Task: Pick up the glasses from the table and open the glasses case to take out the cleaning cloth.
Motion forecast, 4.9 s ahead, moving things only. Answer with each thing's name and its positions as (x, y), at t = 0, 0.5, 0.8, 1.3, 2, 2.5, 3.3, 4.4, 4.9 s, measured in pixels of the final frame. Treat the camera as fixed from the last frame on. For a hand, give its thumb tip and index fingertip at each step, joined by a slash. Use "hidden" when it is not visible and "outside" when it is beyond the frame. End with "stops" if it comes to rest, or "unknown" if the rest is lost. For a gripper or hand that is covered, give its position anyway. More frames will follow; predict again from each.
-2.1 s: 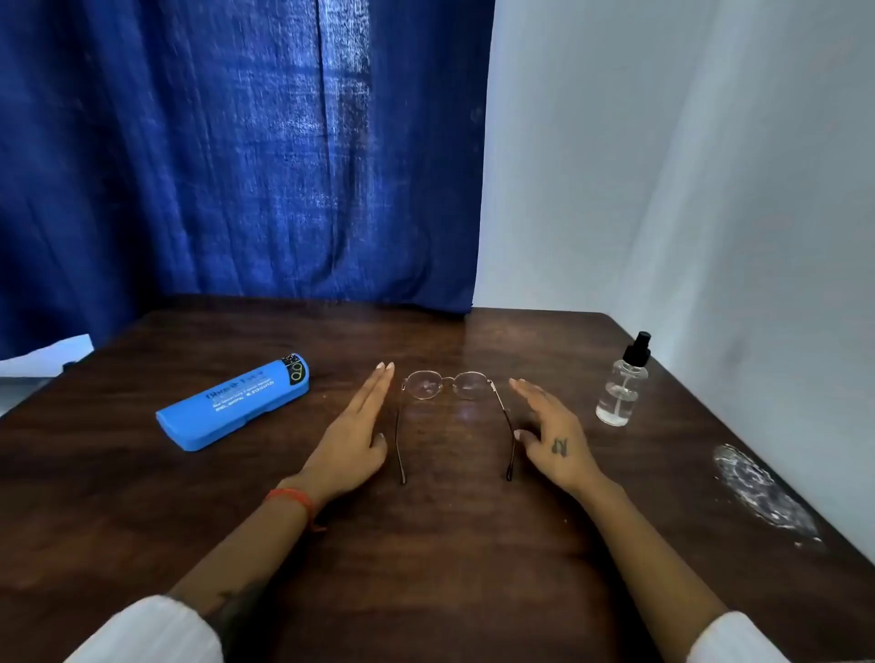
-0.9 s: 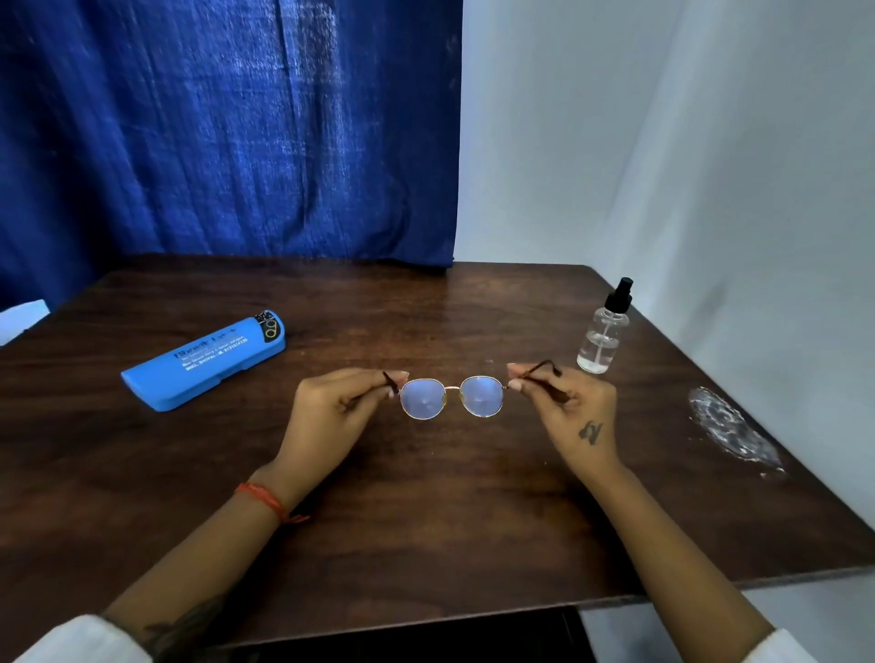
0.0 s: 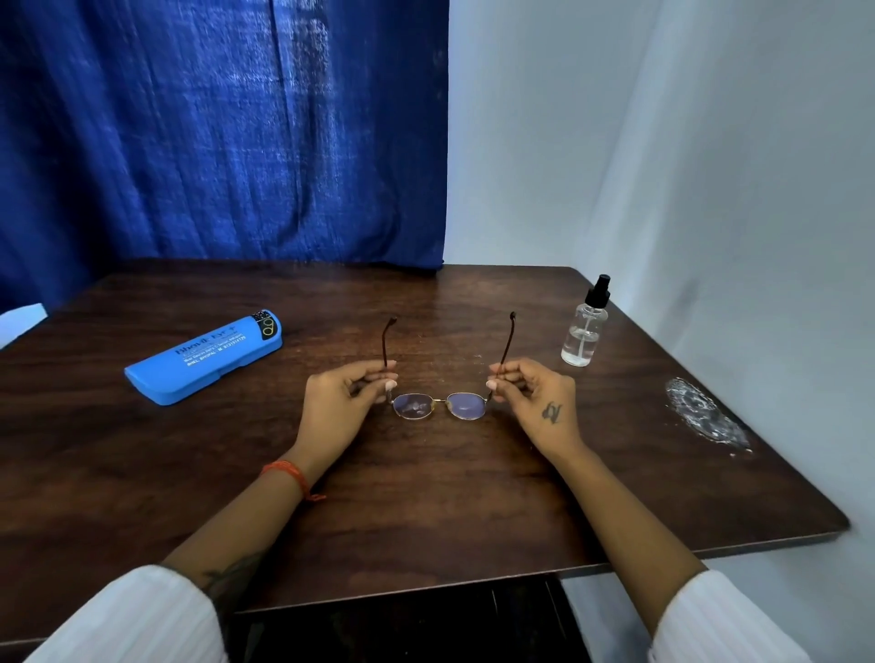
blue glasses case: (205, 357) (205, 357) (205, 357) (205, 357) (228, 414) (239, 425) (244, 409) (233, 402) (239, 400)
yellow cleaning cloth: hidden hidden hidden hidden hidden hidden (238, 427) (229, 406) (270, 419)
left hand: (389, 383)/(392, 358) (358, 417)/(345, 363) (262, 406)/(242, 347) (213, 387)/(145, 311) (213, 446)/(198, 367) (226, 466)/(206, 388) (230, 472)/(182, 357) (224, 449)/(197, 366) (280, 431)/(259, 361)
right hand: (493, 382)/(493, 371) (421, 450)/(437, 414) (272, 456)/(292, 374) (239, 379)/(210, 307) (260, 427)/(248, 373) (267, 430)/(269, 390) (242, 366)/(246, 333) (288, 378)/(280, 379) (297, 397)/(298, 389)

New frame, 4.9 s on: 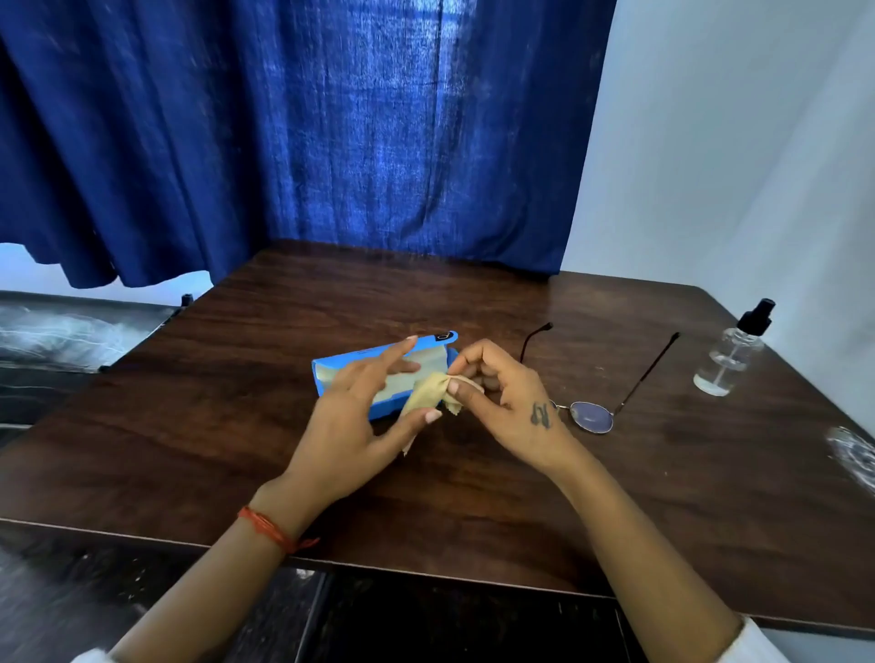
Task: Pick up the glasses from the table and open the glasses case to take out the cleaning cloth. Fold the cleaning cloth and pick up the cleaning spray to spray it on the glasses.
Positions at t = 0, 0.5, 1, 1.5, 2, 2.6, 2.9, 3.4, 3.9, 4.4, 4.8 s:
yellow cleaning cloth: (431, 398) (448, 429) (459, 432) (476, 468) (466, 472) (471, 467) (484, 443) (501, 459) (497, 464) (464, 487) (464, 476)
left hand: (437, 411)/(420, 343) (430, 427)/(426, 420) (434, 447)/(446, 423) (441, 460)/(437, 472) (433, 458)/(432, 456) (458, 456)/(452, 455) (458, 426)/(448, 428) (458, 454)/(456, 444) (456, 491)/(474, 460) (445, 487)/(450, 451) (448, 445)/(466, 420)
right hand: (448, 381)/(449, 375) (485, 421)/(480, 409) (506, 428)/(507, 412) (570, 464)/(537, 474) (513, 456)/(512, 454) (489, 446)/(481, 426) (518, 444)/(518, 437) (548, 442)/(538, 415) (524, 433)/(528, 418) (446, 448)/(460, 445) (482, 469)/(488, 446)

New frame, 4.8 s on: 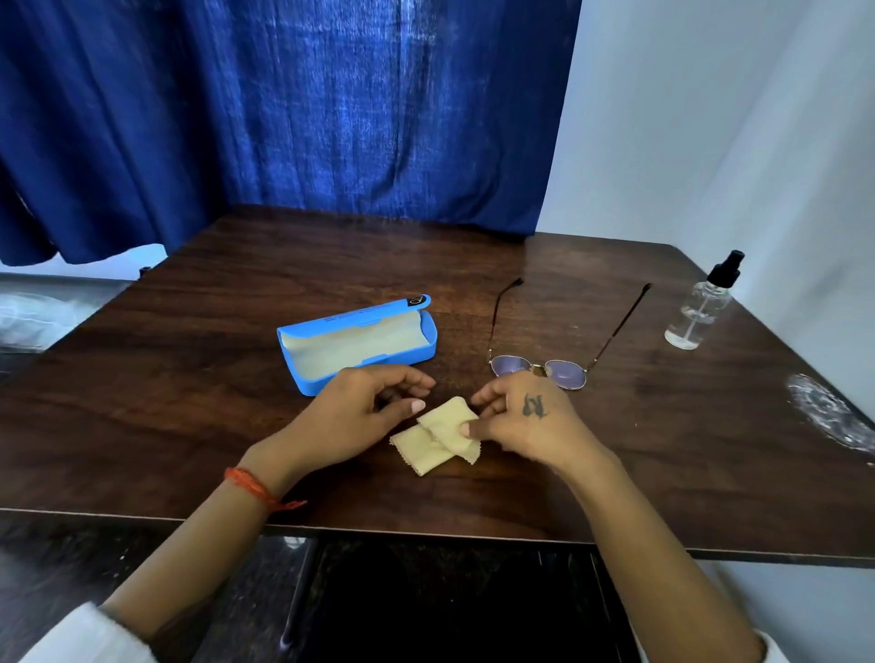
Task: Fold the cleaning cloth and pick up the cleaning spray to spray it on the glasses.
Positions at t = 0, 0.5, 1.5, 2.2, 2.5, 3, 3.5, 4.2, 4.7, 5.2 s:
yellow cleaning cloth: (437, 436) (440, 401) (459, 438) (459, 427) (451, 419) (454, 408) stops
clear spray bottle with black nozzle: (701, 305) (701, 305) (701, 305) (701, 305) (701, 305) (701, 305) (701, 305) (723, 314) (715, 398) (704, 403)
left hand: (421, 406)/(438, 382) (459, 368)/(460, 364) (445, 418)/(446, 398) (449, 435)/(449, 433) (442, 428)/(452, 405) (520, 434)/(526, 385) (753, 350)/(727, 290) (714, 335)/(711, 304) (708, 426)/(707, 385) (601, 387)/(605, 338)
right hand: (456, 429)/(463, 406) (464, 379)/(473, 372) (459, 413)/(453, 390) (480, 437)/(464, 431) (464, 429)/(453, 406) (529, 447)/(527, 407) (742, 319)/(795, 287) (708, 335)/(733, 305) (685, 424)/(718, 386) (701, 422)/(749, 395)

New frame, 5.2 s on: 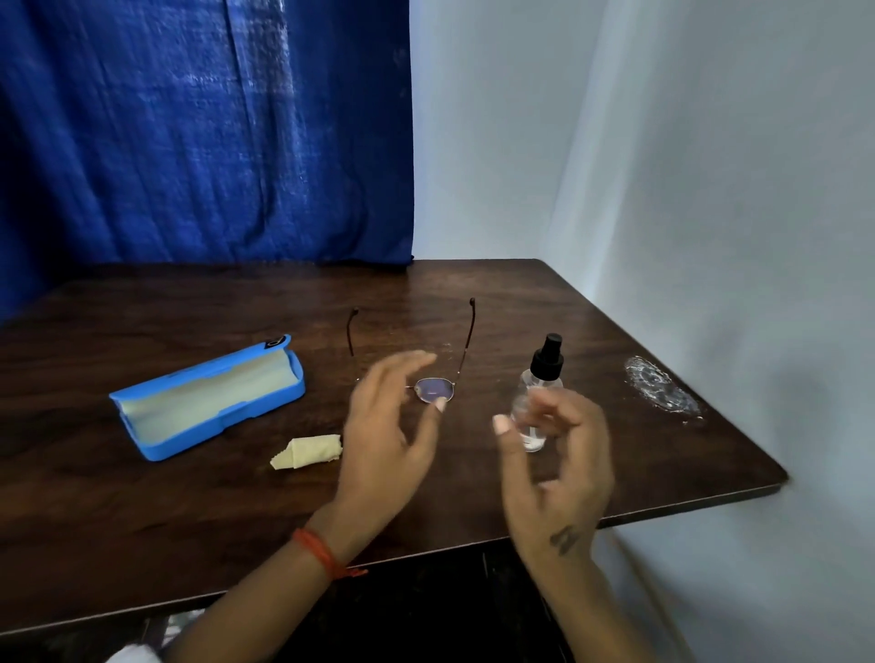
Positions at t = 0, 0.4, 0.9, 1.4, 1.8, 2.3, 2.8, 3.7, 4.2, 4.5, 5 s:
gold wire-frame glasses: (416, 390) (416, 390) (400, 377) (400, 358) (404, 355) (418, 341) (415, 327) stops
clear spray bottle with black nozzle: (539, 391) (539, 391) (539, 391) (539, 391) (539, 391) (494, 378) (462, 379) (440, 361) (430, 362) (450, 360) (479, 359)
left hand: (440, 398)/(434, 353) (381, 385)/(334, 312) (352, 359)/(360, 348) (351, 362)/(353, 353) (357, 358)/(358, 348) (382, 343)/(381, 332) (376, 332)/(373, 321) stops
right hand: (506, 414)/(536, 384) (435, 370)/(498, 332) (464, 356)/(454, 338) (454, 335)/(462, 317) (500, 378)/(565, 338) (467, 361)/(517, 286) (431, 362)/(467, 291) (430, 376)/(429, 310) (424, 378)/(419, 310) (435, 372)/(447, 301) (465, 371)/(482, 308)

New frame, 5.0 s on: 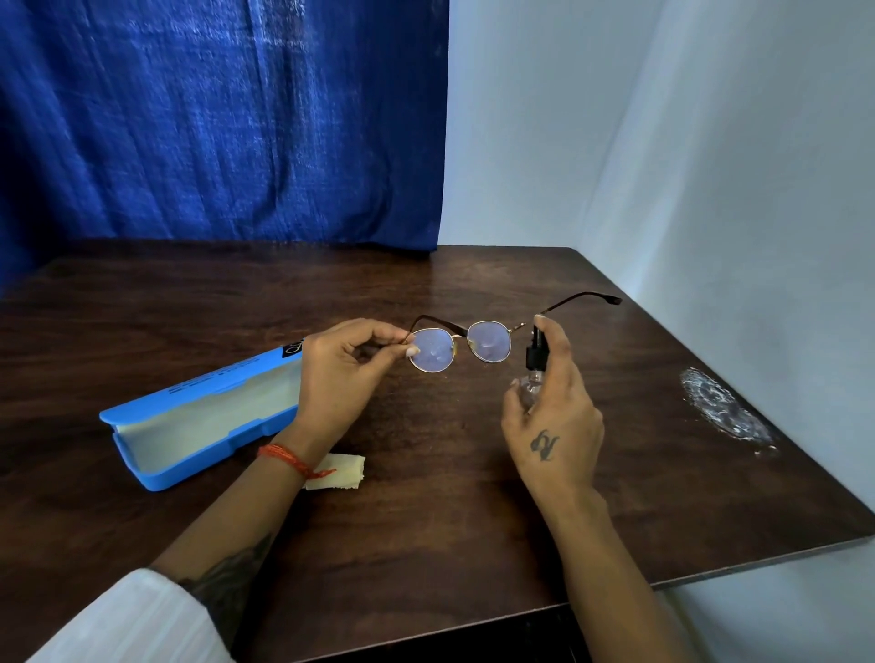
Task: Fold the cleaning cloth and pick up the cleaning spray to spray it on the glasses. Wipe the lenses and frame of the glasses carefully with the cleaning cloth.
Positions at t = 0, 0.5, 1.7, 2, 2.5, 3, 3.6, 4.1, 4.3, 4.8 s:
gold wire-frame glasses: (461, 340) (462, 341) (455, 332) (454, 334) (452, 336) (460, 333) (464, 337) (452, 360) (450, 367) (445, 359)
yellow cleaning cloth: (338, 472) (338, 472) (338, 472) (338, 472) (326, 476) (445, 344) (425, 362) (429, 376) (427, 372) (423, 367)
clear spray bottle with black nozzle: (532, 377) (518, 374) (579, 358) stops
left hand: (413, 341)/(411, 330) (414, 342)/(410, 332) (397, 338)/(396, 323) (402, 340)/(396, 329) (403, 342)/(395, 335) (405, 345)/(396, 336) (406, 343)/(405, 327) (405, 365)/(404, 354) (399, 364)/(403, 345) (395, 360)/(396, 344)
right hand: (515, 390)/(540, 318) (507, 383)/(518, 311) (544, 363)/(612, 303) (422, 418)/(417, 415) (342, 461)/(333, 458) (458, 344)/(454, 333) (443, 370)/(434, 355) (441, 379)/(433, 368) (428, 373)/(423, 359) (432, 372)/(426, 356)

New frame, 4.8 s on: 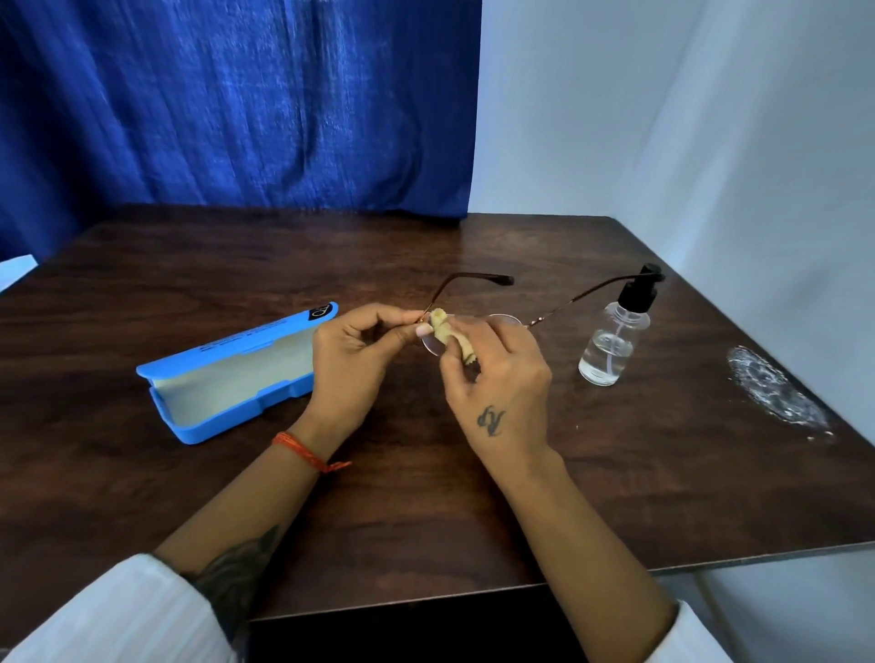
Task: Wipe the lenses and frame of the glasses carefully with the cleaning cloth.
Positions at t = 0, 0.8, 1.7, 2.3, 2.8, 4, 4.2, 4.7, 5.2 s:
yellow cleaning cloth: (450, 334) (435, 320) (444, 344) (443, 333) (440, 323) (438, 340) (429, 341) (454, 335) (437, 333)
right hand: (459, 339)/(453, 322) (444, 338)/(437, 318) (441, 353)/(445, 340) (449, 352)/(444, 331) (437, 347)/(446, 314) (437, 347)/(448, 331) (445, 352)/(437, 319) (455, 334)/(461, 325) (433, 353)/(438, 321)

